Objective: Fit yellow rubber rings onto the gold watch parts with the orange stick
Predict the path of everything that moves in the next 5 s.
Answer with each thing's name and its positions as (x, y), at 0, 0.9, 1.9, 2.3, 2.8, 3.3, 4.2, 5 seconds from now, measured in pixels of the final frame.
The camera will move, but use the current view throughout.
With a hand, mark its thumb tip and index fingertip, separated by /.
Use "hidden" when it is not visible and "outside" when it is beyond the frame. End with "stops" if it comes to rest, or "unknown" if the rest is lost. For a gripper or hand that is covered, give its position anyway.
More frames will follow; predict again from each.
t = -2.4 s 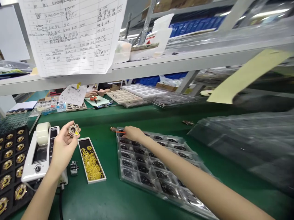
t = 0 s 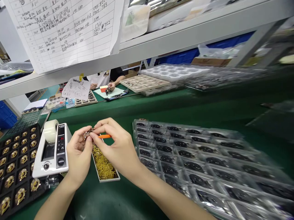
orange stick: (105, 136) (129, 166) (108, 155) (106, 155) (117, 150) (118, 162) (111, 151) (107, 136)
gold watch case: (89, 133) (84, 137) (86, 140) (86, 139) (86, 144) (86, 149) (84, 141) (88, 136)
left hand: (91, 136)/(90, 128) (86, 136)/(83, 138) (89, 143)/(92, 134) (88, 143)/(90, 134) (92, 142)/(86, 140) (98, 154)/(90, 151) (93, 142)/(86, 140) (82, 137)/(91, 132)
right hand: (95, 133)/(95, 138) (102, 135)/(99, 138) (94, 141)/(89, 141) (91, 139)/(87, 140) (95, 135)/(92, 139) (94, 146)/(99, 153) (91, 139)/(99, 149) (86, 133)/(96, 147)

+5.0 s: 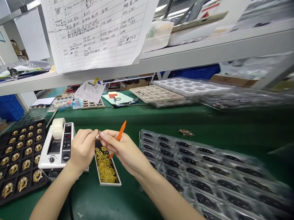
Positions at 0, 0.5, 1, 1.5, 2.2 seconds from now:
orange stick: (119, 138) (156, 133) (151, 130) (117, 133) (112, 136)
gold watch case: (98, 135) (117, 124) (120, 124) (102, 139) (100, 142)
left hand: (91, 136)/(101, 133) (81, 179)/(84, 178) (67, 175)/(66, 181) (95, 142)/(91, 154) (95, 142)/(93, 151)
right hand: (99, 132)/(105, 146) (119, 126)/(122, 134) (126, 131)/(125, 138) (110, 137)/(111, 144) (106, 142)/(108, 148)

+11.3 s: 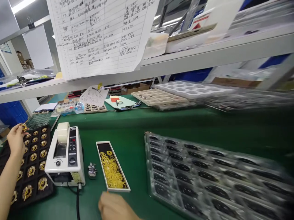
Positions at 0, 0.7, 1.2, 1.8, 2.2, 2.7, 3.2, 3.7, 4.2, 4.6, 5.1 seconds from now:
orange stick: hidden (150, 150) (140, 157) (145, 147) (129, 165) (168, 145) (121, 153) (134, 148) (124, 149) (127, 149) (115, 135)
gold watch case: (24, 128) (100, 134) (96, 133) (106, 138) (102, 137) (107, 147) (105, 141) (105, 140) (107, 142) (110, 144) (91, 132)
left hand: (24, 124)/(25, 124) (97, 134)/(96, 124) (94, 133)/(93, 125) (106, 138)/(102, 129) (103, 137)/(101, 129) (111, 143)/(108, 142) (109, 146)/(108, 133) (107, 146)/(107, 132) (110, 149)/(110, 132) (112, 150)/(112, 133) (96, 139)/(93, 124)
right hand: (110, 211)/(104, 217) (123, 139)/(120, 148) (117, 150)/(108, 154) (120, 138)/(112, 139) (114, 148)/(103, 148) (144, 134)/(128, 143) (113, 140)/(109, 142) (115, 143)/(118, 150) (113, 138)/(111, 140) (115, 141)/(115, 146) (114, 142)/(119, 144)

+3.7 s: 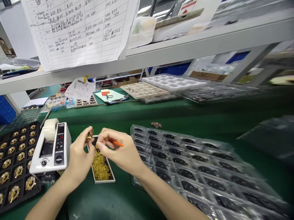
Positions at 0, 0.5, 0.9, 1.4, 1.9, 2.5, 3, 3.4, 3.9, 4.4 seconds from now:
orange stick: (116, 143) (106, 145) (109, 144) (101, 130) (151, 121) (132, 126) (121, 108) (123, 137) (111, 133) (107, 133)
gold watch case: (90, 136) (91, 138) (94, 141) (76, 129) (78, 128) (93, 138) (87, 136) (84, 135) (87, 135) (88, 135)
small gray metal plate: hidden hidden hidden hidden hidden hidden (115, 113) (93, 137) (87, 137) (87, 135)
left hand: (92, 142)/(92, 128) (94, 146)/(94, 128) (96, 146)/(96, 129) (81, 136)/(78, 121) (83, 134)/(78, 120) (100, 144)/(95, 130) (93, 142)/(90, 127) (88, 140)/(87, 126) (89, 142)/(90, 126) (90, 141)/(90, 127)
right hand: (99, 139)/(100, 147) (96, 134)/(94, 137) (98, 137)/(98, 142) (100, 136)/(104, 139) (152, 125)/(151, 126) (131, 128)/(133, 124) (116, 113)/(114, 116) (96, 131)/(99, 141) (93, 133)/(95, 142) (92, 133)/(92, 140)

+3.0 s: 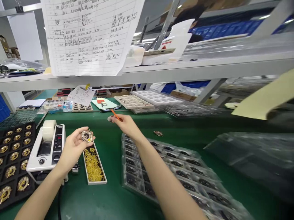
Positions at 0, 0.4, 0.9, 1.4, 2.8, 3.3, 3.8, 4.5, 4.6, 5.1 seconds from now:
orange stick: (116, 115) (119, 137) (109, 134) (106, 134) (105, 140) (103, 151) (102, 154) (115, 144) (110, 148) (102, 141)
gold watch case: (87, 136) (85, 135) (88, 135) (88, 135) (84, 135) (86, 140) (84, 140) (84, 142) (85, 143) (82, 138)
small gray metal plate: (110, 119) (94, 136) (88, 136) (88, 135) hidden hidden hidden hidden hidden hidden
left hand: (92, 141)/(89, 129) (88, 139)/(87, 127) (89, 141)/(91, 127) (90, 140)/(91, 128) (86, 137)/(84, 140) (88, 137)/(85, 135) (85, 141)/(89, 133) (87, 138)/(84, 139) (88, 140)/(85, 141) (89, 139)/(87, 139)
right hand: (111, 119)/(109, 122) (97, 131)/(99, 140) (93, 133)/(94, 141) (93, 133)/(92, 140) (93, 135)/(91, 135) (91, 136)/(89, 137) (91, 139)/(88, 138) (96, 134)/(94, 137) (94, 137)/(92, 141) (89, 134)/(95, 145)

